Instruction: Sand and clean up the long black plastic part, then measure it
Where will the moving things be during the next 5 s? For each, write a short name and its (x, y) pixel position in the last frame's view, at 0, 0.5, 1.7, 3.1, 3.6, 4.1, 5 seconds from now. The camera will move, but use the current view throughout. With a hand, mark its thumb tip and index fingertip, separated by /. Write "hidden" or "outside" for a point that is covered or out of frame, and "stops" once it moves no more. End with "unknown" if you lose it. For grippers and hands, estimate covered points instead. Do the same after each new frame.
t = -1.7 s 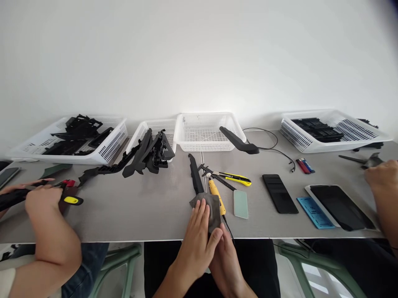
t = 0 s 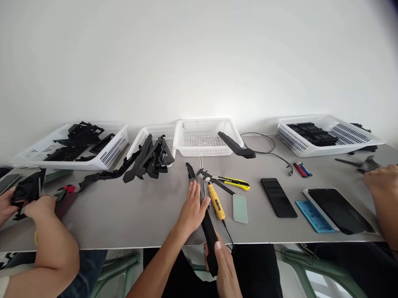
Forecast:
long black plastic part: (207, 223) (204, 224) (213, 223) (229, 211) (230, 215) (218, 217) (195, 220)
grey sanding cloth: (200, 189) (196, 172) (204, 187) (244, 248) (228, 266) (179, 204) (179, 204)
left hand: (209, 197)/(201, 183) (205, 180)/(197, 171) (204, 208)/(198, 185) (235, 271)/(242, 240) (206, 272)/(221, 260) (208, 237)/(207, 212) (195, 233)/(202, 224)
right hand: (344, 184)/(341, 193) (214, 248)/(210, 238) (210, 232)/(205, 210) (229, 198)/(223, 203) (234, 189)/(227, 188) unknown

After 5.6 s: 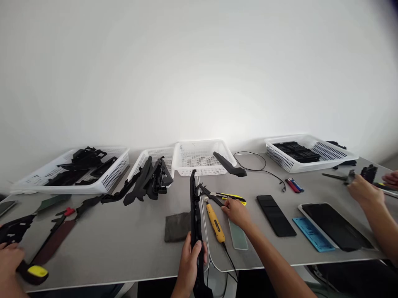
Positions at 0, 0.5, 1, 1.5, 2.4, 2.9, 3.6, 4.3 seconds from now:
black caliper: (215, 199) (215, 193) (216, 194) (210, 216) (209, 219) (210, 222) (208, 220) (206, 220)
left hand: (202, 238)/(203, 238) (201, 238)/(204, 241) (202, 237)/(205, 237) (203, 238)/(205, 233) (203, 239)/(207, 232) (203, 239)/(205, 230) (212, 252)/(206, 231) (210, 249)/(207, 234)
right hand: (224, 207)/(225, 208) (220, 199)/(232, 201) (229, 208)/(235, 217) (214, 241)/(214, 248) (213, 251)/(209, 221) (216, 256)/(213, 220) (211, 257)/(210, 221) (209, 255)/(207, 224)

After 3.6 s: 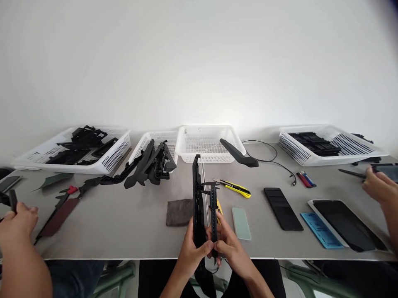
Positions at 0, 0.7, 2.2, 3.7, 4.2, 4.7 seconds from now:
right hand: (212, 244)/(212, 209) (210, 243)/(209, 212) (214, 208)/(213, 220) (216, 207)/(214, 212) (217, 206)/(215, 214) (217, 207)/(214, 209)

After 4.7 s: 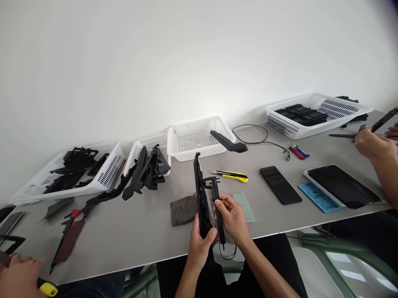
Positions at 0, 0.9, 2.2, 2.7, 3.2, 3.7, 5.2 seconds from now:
black caliper: (218, 207) (231, 244) (227, 249) (228, 248) (228, 248) (228, 248) (218, 215)
left hand: (216, 226)/(212, 216) (200, 218)/(208, 218) (208, 218)/(210, 217) (208, 219)/(209, 216) (208, 219)/(209, 216) (208, 219)/(209, 217) (202, 218)/(209, 220)
right hand: (215, 199)/(214, 201) (229, 242)/(232, 251) (225, 246)/(226, 253) (227, 247)/(224, 237) (227, 247)/(229, 233) (227, 248)/(226, 232) (216, 215)/(215, 203)

